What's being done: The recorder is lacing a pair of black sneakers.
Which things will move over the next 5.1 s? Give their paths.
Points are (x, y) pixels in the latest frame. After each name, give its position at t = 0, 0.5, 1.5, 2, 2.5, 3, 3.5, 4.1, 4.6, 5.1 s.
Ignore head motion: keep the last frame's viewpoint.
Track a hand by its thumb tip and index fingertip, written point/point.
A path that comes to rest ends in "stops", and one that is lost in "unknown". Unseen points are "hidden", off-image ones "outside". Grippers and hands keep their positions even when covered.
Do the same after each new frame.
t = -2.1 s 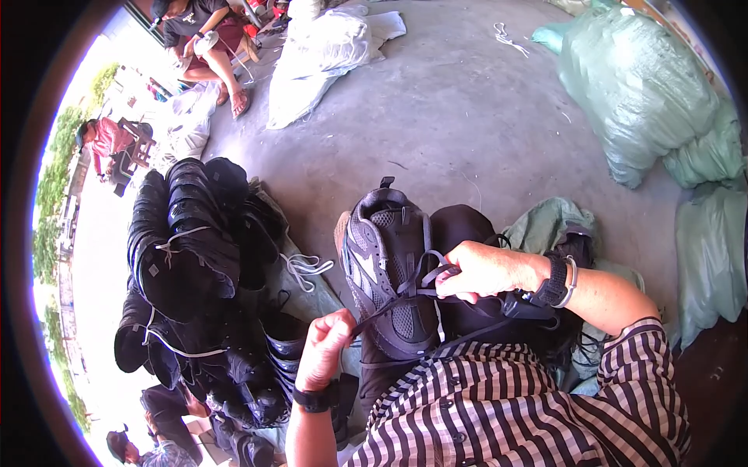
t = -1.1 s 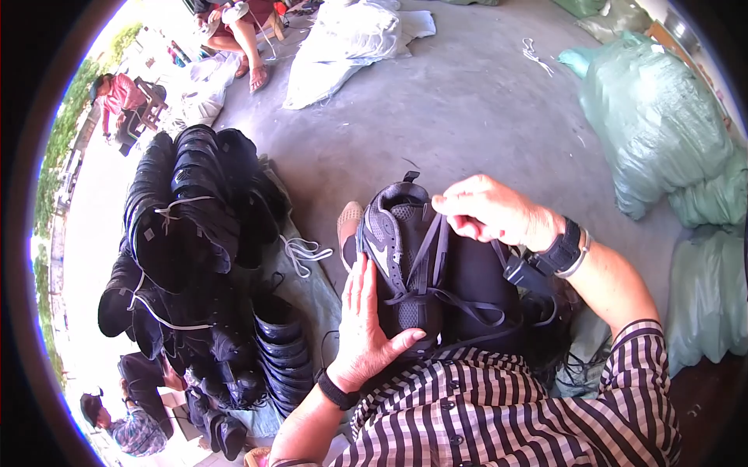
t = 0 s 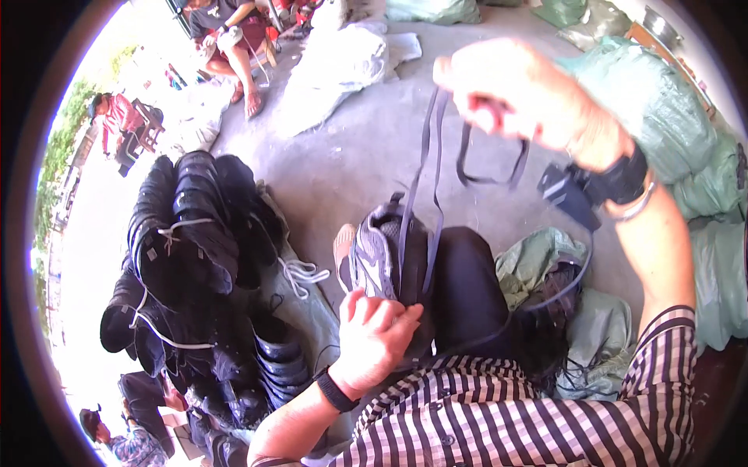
black flat shoelace: (430, 175) (429, 261) (421, 274) (420, 280) (418, 282) (422, 285) (422, 282) (421, 270) (417, 179) (412, 152)
left hand: (410, 328)/(420, 307) (409, 308)/(409, 307) (418, 309)/(410, 305) (394, 315)/(392, 298) (376, 316)/(367, 301) (377, 324)/(367, 310) (390, 317)/(398, 301) (381, 313)/(379, 310) (394, 314)/(380, 307) (411, 329)/(381, 310)
right hand: (442, 72)/(476, 110) (444, 299)/(446, 292) (418, 312)/(430, 302) (417, 314)/(419, 306) (427, 306)/(434, 291) (424, 311)/(437, 301) (426, 311)/(428, 300) (440, 251)/(443, 261) (414, 57)/(452, 97) outside

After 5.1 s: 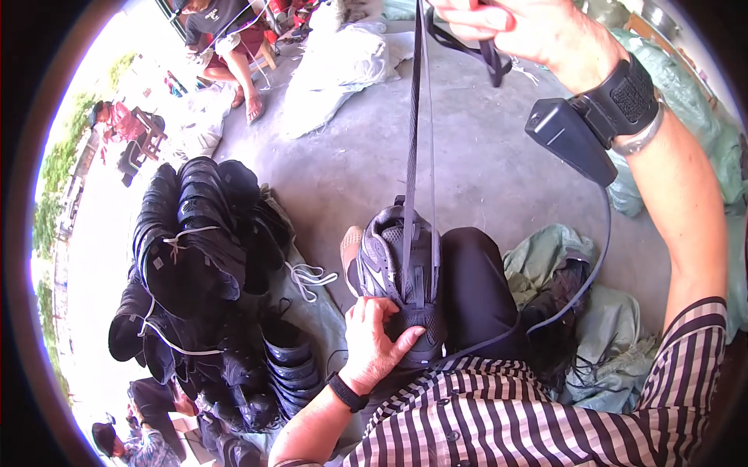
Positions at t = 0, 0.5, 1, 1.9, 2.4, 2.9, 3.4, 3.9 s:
black flat shoelace: (421, 152) (466, 179) (494, 216) (391, 309) (398, 307) (395, 311) (374, 328) (403, 327)
left hand: (422, 330)/(392, 312) (414, 288)/(419, 269) (420, 294)/(407, 303) (194, 372)/(198, 369) (331, 315)/(350, 345) (346, 300)/(355, 308) (228, 367)/(231, 371) (249, 348)/(253, 344)
right hand: outside (632, 90)/(614, 141) (624, 80)/(597, 103) (629, 260)/(627, 273) (530, 230)/(521, 221) (463, 236)/(450, 223) (469, 221)/(464, 222) (473, 227)/(461, 228)

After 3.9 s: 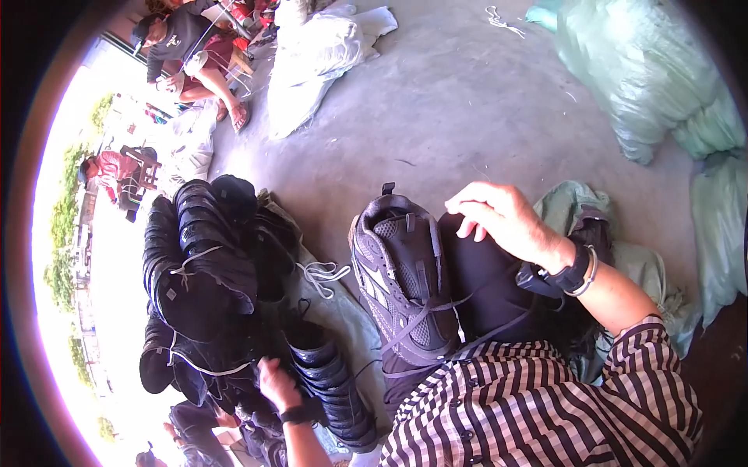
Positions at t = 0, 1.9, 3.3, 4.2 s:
black and grey sneaker: (403, 278) (399, 281) (399, 274) (406, 258)
black flat shoelace: (418, 313) (422, 308) (419, 301) (421, 271)
left hand: (270, 363)/(273, 358) (390, 306)/(388, 318) (390, 309)/(396, 303) (400, 232)/(405, 236)
right hand: (463, 207)/(451, 209) (450, 290)/(459, 286) (447, 294)/(438, 284) (440, 287)/(430, 277)

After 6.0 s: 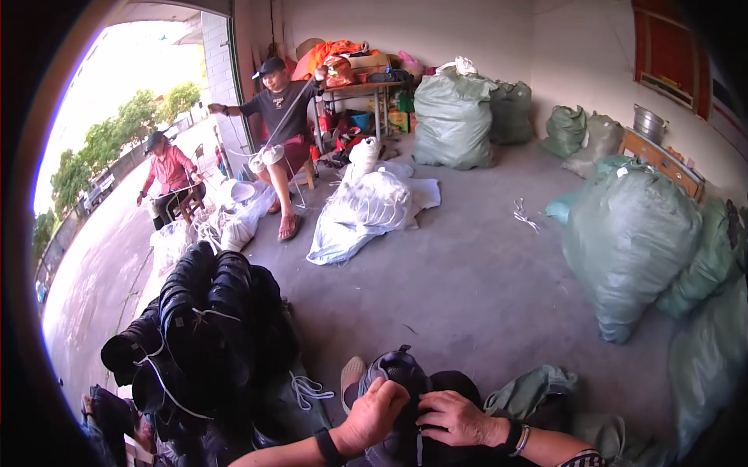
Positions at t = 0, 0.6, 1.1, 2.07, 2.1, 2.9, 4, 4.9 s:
black and grey sneaker: (402, 409) (384, 409) (394, 404) stops
black flat shoelace: (417, 427) (383, 418) (397, 417) (412, 422) (411, 423) (411, 415) (413, 419) (395, 421)
left hand: (403, 402)/(405, 396) (368, 402)/(367, 397) (183, 370)/(190, 369) (390, 404)/(399, 394) (379, 400)/(387, 391) (366, 413)/(369, 414) (374, 425)/(360, 420) (373, 416)/(370, 415)
right hand: (425, 434)/(419, 422) (395, 438)/(401, 443) (601, 350)/(599, 352) outside outside (472, 385)/(469, 397) (521, 370)/(514, 376) (407, 435)/(416, 429)

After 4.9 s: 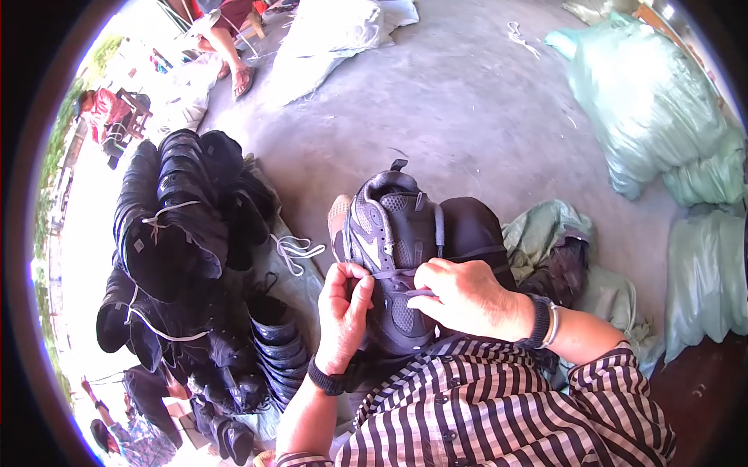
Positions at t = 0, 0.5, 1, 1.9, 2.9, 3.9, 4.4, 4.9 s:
black flat shoelace: (400, 280) (403, 278) (396, 276) (376, 281) (404, 281) (400, 279) (407, 276) (411, 268)
left hand: (369, 278)/(366, 276) (369, 278)/(367, 276) (231, 256)/(233, 251) (189, 282)/(191, 281) (337, 273)/(343, 263) (369, 279)/(364, 289) (375, 272)/(365, 275) (371, 273)/(388, 248)
right hand: (417, 300)/(428, 289) (434, 282)/(434, 288) (467, 285)/(463, 273) (492, 281)/(491, 284) (442, 272)/(443, 268) (436, 270)/(441, 265) (439, 270)/(445, 269) (439, 261)/(436, 257)

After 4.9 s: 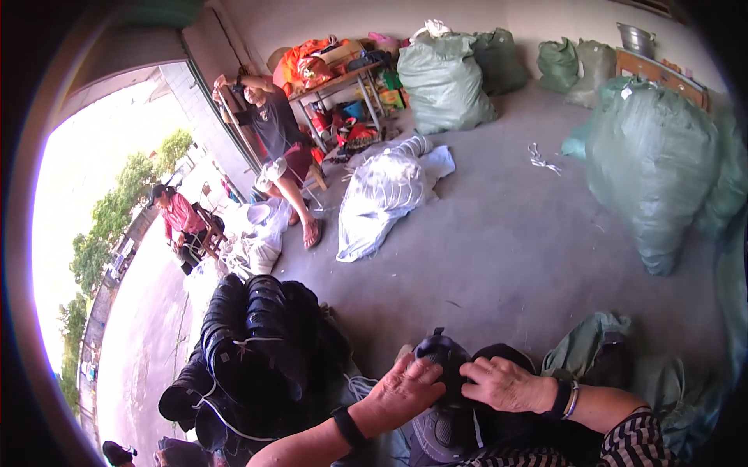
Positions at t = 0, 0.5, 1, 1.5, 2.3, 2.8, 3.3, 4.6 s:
black flat shoelace: (456, 397) (456, 398) (459, 381) (453, 376) (494, 392) (439, 397) (457, 399) (475, 387)
left hand: (426, 402)/(438, 385) (420, 411)/(421, 410) (449, 375)/(452, 376) (441, 365)/(450, 366) (479, 396)/(486, 389) (241, 387)/(247, 380) (444, 422)/(441, 409) (439, 406)/(431, 404)
right hand: (478, 391)/(475, 388) (476, 396)/(476, 394) (477, 396)/(475, 392) (457, 384)/(452, 383) (527, 384)/(514, 392) (657, 275)/(653, 274) (492, 413)/(484, 411) (565, 323)/(558, 326)

